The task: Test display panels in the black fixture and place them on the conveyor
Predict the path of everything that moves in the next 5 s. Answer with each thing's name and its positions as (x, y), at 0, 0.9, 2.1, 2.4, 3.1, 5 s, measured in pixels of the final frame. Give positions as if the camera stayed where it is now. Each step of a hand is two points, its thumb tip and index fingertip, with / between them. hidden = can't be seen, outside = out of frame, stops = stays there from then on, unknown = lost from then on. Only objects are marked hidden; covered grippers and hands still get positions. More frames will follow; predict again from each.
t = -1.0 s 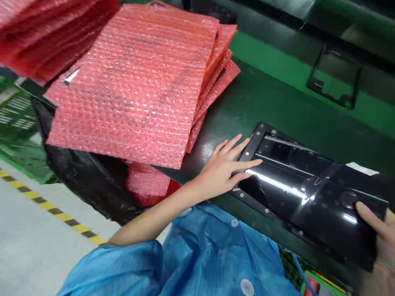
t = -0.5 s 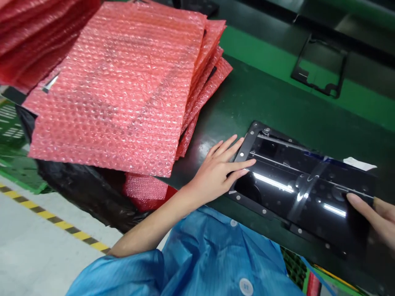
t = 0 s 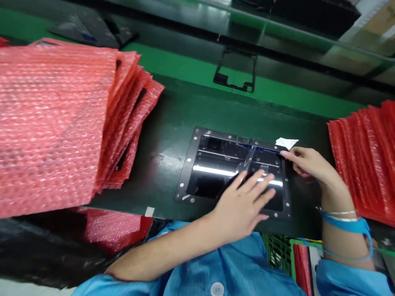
black display panel: (238, 173) (226, 168) (225, 136) (256, 88) (184, 59) (184, 59)
thin black plastic frame: (236, 69) (236, 69) (236, 69) (194, 44) (236, 25) (237, 178)
left hand: (265, 217)/(270, 192) (259, 158)/(254, 140) (182, 90)/(186, 113) (203, 70)/(199, 63) (232, 48)/(227, 38) (10, 109)/outside
right hand: (279, 150)/(290, 162) (280, 148)/(289, 155) (284, 146)/(279, 149) (289, 89)/(286, 98) (254, 103)/(257, 87) (289, 171)/(293, 192)

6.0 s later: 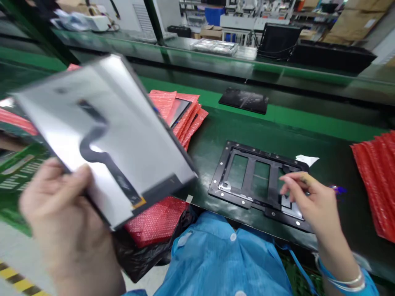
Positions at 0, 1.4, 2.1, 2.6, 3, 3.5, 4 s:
black display panel: (108, 140) (258, 162) (272, 183) (273, 183) (274, 184) (273, 184) (259, 179)
left hand: (105, 162)/(98, 147) (254, 157)/(250, 151) (229, 172)/(227, 151) (231, 178)/(230, 155) (231, 178)/(234, 162) (229, 177)/(235, 166) (231, 174)/(236, 165)
right hand: (285, 179)/(281, 183) (278, 191)/(266, 180) (297, 182)/(305, 178) (295, 180)/(305, 177) (296, 179)/(304, 176) (293, 178)/(302, 175) (305, 167)/(317, 181)

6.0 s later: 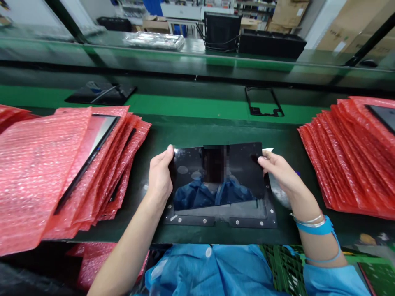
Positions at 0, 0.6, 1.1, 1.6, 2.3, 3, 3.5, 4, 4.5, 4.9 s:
black display panel: (217, 175) (216, 152) (187, 116) (169, 115) (132, 112) stops
black display panel: (94, 146) (94, 146) (94, 146) (94, 146) (94, 146) (94, 146) (94, 146) (65, 163) outside (118, 192)
thin black plastic frame: (264, 102) (264, 102) (264, 102) (264, 102) (235, 111) (223, 196) (227, 196) stops
pink bubble wrap sleeve: (37, 177) (37, 177) (37, 177) (37, 177) (37, 177) outside (21, 266) (87, 290) (87, 290) hidden
pink bubble wrap sleeve: hidden hidden hidden hidden hidden (70, 173) (70, 173) (70, 173) (19, 173) outside
left hand: (177, 143)/(181, 154) (173, 146)/(175, 156) (150, 147)/(154, 147) (151, 162)/(169, 154) (142, 167)/(141, 148) (2, 263)/(7, 266) unknown
right hand: (254, 162)/(253, 162) (253, 162)/(253, 163) (224, 119)/(232, 123) unknown

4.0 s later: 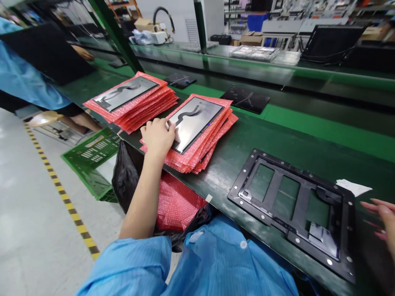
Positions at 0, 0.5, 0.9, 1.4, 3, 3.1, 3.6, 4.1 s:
black display panel: (191, 122) (176, 117) (232, 150) (234, 160) (351, 204) (337, 209) (318, 210) (317, 210)
pink bubble wrap sleeve: (188, 129) (182, 119) (207, 221) (213, 225) (168, 204) (172, 210) (178, 196) (178, 196)
left hand: (170, 125)/(167, 122) (150, 123)/(145, 125) (205, 162)/(194, 151) (207, 173)/(198, 163) (156, 179)/(156, 178) (159, 173)/(156, 171) (249, 183)/(250, 163) (252, 187)/(255, 167)

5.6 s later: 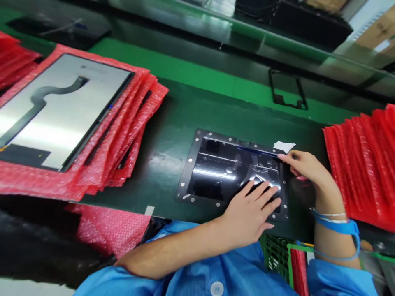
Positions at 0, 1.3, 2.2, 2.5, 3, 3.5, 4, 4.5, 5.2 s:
black display panel: (238, 174) (269, 172) (213, 39) (147, 26) (147, 44) stops
black display panel: (59, 111) (59, 111) (59, 111) (59, 111) (59, 111) (59, 111) (62, 112) (118, 135) (206, 170)
thin black plastic frame: (288, 89) (288, 89) (288, 89) (288, 89) (243, 80) (255, 103) (238, 174) (245, 175) (245, 175)
left hand: (269, 224)/(274, 202) (216, 127)/(210, 136) unknown
right hand: (275, 155)/(289, 166) (295, 144)/(287, 162) (263, 110)/(260, 118) (193, 57)/(195, 65) (223, 87)/(229, 85) (265, 129)/(266, 116) (268, 209)/(256, 199) (271, 208)/(264, 197) (260, 173)/(256, 168)

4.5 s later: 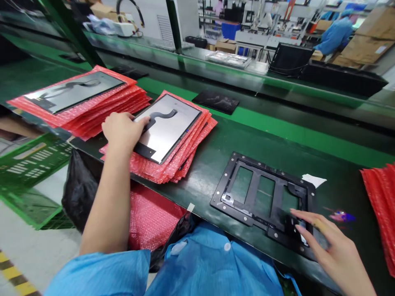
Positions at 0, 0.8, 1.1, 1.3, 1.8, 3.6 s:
black display panel: (192, 145) (244, 177) (257, 181) (261, 180) (259, 174) (283, 208)
clear protective film with blue tab: hidden (283, 180) (277, 190) (286, 191) (338, 211) hidden
right hand: (299, 229)/(292, 218) (289, 189)/(286, 184) (296, 192)/(294, 194) (301, 191)/(298, 194) (351, 213)/(349, 215) (311, 201)/(315, 193)

